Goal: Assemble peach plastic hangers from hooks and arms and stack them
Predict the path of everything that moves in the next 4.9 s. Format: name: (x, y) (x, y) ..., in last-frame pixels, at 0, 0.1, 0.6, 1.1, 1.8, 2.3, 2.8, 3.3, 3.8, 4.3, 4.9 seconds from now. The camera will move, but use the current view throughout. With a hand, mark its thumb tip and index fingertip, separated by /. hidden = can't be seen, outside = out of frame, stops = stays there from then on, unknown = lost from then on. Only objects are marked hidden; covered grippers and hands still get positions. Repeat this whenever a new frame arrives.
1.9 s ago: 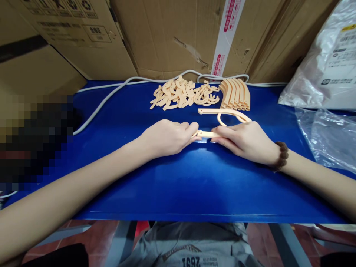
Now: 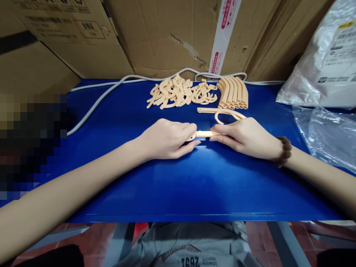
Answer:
peach folding hanger: (224, 120) (224, 120) (228, 116) (218, 120) (217, 129) (218, 129) (218, 127) (220, 124) (221, 128) stops
peach hanger arm extension: (191, 137) (191, 137) (193, 134) hidden hidden (166, 120) (192, 113) (193, 115) (199, 130) (201, 133) (203, 138)
left hand: (198, 141)/(187, 140) (198, 141)/(187, 140) (198, 136)/(193, 133) (193, 131)/(189, 129) (188, 140)/(190, 138) (182, 146)/(188, 147) (185, 132)/(192, 136) (185, 128)/(191, 132) (186, 132)/(194, 141) (185, 133)/(194, 143) (189, 141)/(194, 150)
right hand: (212, 137)/(214, 138) (212, 137)/(215, 139) (212, 140)/(213, 135) (226, 120)/(227, 117) (219, 130)/(217, 127) (221, 125)/(218, 122) (223, 123)/(221, 121) (225, 120)/(224, 117) (224, 121)/(223, 113) (224, 122)/(225, 118) (227, 118)/(226, 114)

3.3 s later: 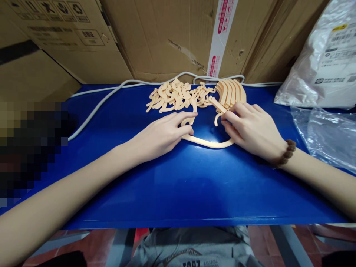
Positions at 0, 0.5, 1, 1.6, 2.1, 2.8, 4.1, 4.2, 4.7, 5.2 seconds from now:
peach folding hanger: (218, 127) (220, 131) (220, 132) (220, 132) (221, 132) (218, 128) (193, 143) (188, 140) (180, 133) (178, 132)
peach hanger arm extension: (191, 118) (198, 133) (199, 136) (201, 141) (203, 142) hidden hidden hidden hidden hidden
left hand: (183, 131)/(190, 135) (184, 135)/(193, 144) (184, 136)/(193, 146) (187, 144)/(193, 154) (195, 152)/(194, 151) (188, 140)/(199, 138) (192, 138)/(193, 129) (190, 134)/(192, 127) (182, 124)/(186, 122) (177, 111)/(178, 107)
right hand: (223, 123)/(223, 120) (223, 123)/(221, 116) (222, 124)/(224, 120) (225, 120)/(224, 116) (225, 120)/(225, 116) (221, 124)/(224, 119) (206, 153)/(204, 140) (209, 143)/(206, 131) (208, 146)/(207, 142) (208, 145)/(206, 141)

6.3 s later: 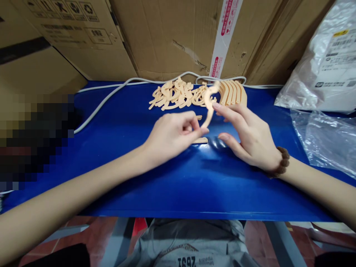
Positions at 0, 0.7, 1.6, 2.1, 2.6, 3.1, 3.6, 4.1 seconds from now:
peach folding hanger: (197, 139) (186, 132) (189, 137) (191, 135) (195, 131) (200, 131) stops
peach hanger arm extension: (209, 104) (221, 113) (214, 124) (214, 121) (216, 128) (214, 131) hidden hidden
left hand: (207, 129)/(195, 134) (193, 132)/(193, 126) (199, 149)/(195, 138) (199, 142)/(194, 139) (202, 135)/(193, 136) (201, 138)/(201, 139) (202, 139)/(201, 140) (202, 141)/(204, 139)
right hand: (218, 135)/(211, 105) (222, 125)/(221, 111) (216, 132)/(211, 125) (218, 128)/(212, 124) (218, 131)/(214, 135) (214, 136)/(208, 134) (213, 138)/(212, 132) (213, 139)/(209, 133)

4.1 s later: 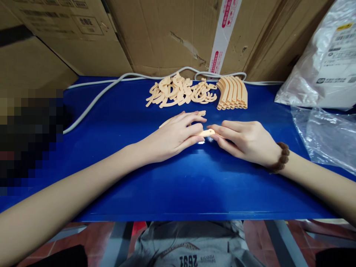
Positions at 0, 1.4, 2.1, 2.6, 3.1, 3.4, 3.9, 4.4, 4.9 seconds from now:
peach folding hanger: (202, 131) (203, 137) (193, 139) (189, 140) (191, 135) (190, 137) (187, 141) (191, 135) (193, 135)
peach hanger arm extension: hidden (220, 144) (222, 154) (224, 145) (217, 129) (212, 132) (193, 150) hidden hidden
left hand: (203, 139)/(205, 137) (203, 147)/(202, 146) (203, 148)/(197, 142) (194, 134)/(197, 118) (194, 134)/(199, 117) (193, 130)/(196, 118) (193, 129)/(196, 120) (194, 133)/(200, 121) (191, 124)/(201, 120)
right hand: (215, 138)/(210, 131) (212, 145)/(225, 145) (211, 156)/(227, 155) (208, 171)/(216, 153) (211, 151)/(217, 129) (209, 153)/(212, 137) (205, 170)/(202, 162) (213, 149)/(202, 149) (214, 140)/(206, 138)

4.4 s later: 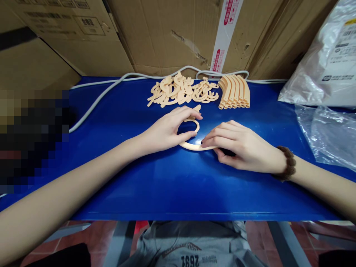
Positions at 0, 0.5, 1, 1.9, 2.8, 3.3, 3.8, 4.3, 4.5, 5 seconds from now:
peach folding hanger: (192, 135) (195, 134) (194, 134) (203, 137) (166, 116) (167, 113) stops
left hand: (196, 132)/(201, 121) (193, 124)/(202, 119) (196, 135)/(202, 123) (195, 146)/(205, 121) (162, 120)/(159, 107) (166, 117)/(158, 104) (164, 117)/(160, 105) (171, 122)/(170, 109) (171, 120)/(174, 109) (168, 119)/(178, 111)
right hand: (215, 149)/(203, 149) (217, 140)/(208, 137) (214, 141)/(207, 134) (210, 156)/(198, 128) (209, 157)/(202, 129) stops

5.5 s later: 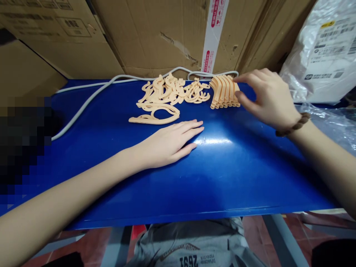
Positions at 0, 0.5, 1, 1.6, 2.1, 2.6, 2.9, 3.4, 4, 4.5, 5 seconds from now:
curved peach hanger arm: hidden (235, 92) (247, 79) (196, 141) (181, 147) (182, 147) (182, 146) (182, 143) (186, 141) (179, 147) (182, 145)
peach hanger hook: hidden hidden hidden hidden hidden hidden hidden (199, 76) (205, 101) (204, 121) (200, 114)
left hand: (197, 145)/(204, 129) (196, 145)/(203, 131) (196, 145)/(203, 130) (197, 127)/(202, 121) (194, 140)/(198, 133) (194, 147)/(196, 139) (194, 147)/(197, 138) (191, 144)/(200, 126) (192, 142)/(196, 127) (194, 136)/(203, 128) (197, 139)/(199, 135)
right hand: (234, 92)/(230, 83) (231, 103)/(230, 98) (248, 82)/(243, 85) (200, 166)/(193, 154) (207, 114)/(206, 112) (188, 100)/(192, 96) (190, 96)/(195, 98) (203, 84)/(207, 88) (214, 116)/(214, 117) (213, 121)/(213, 122) (217, 114)/(221, 130)

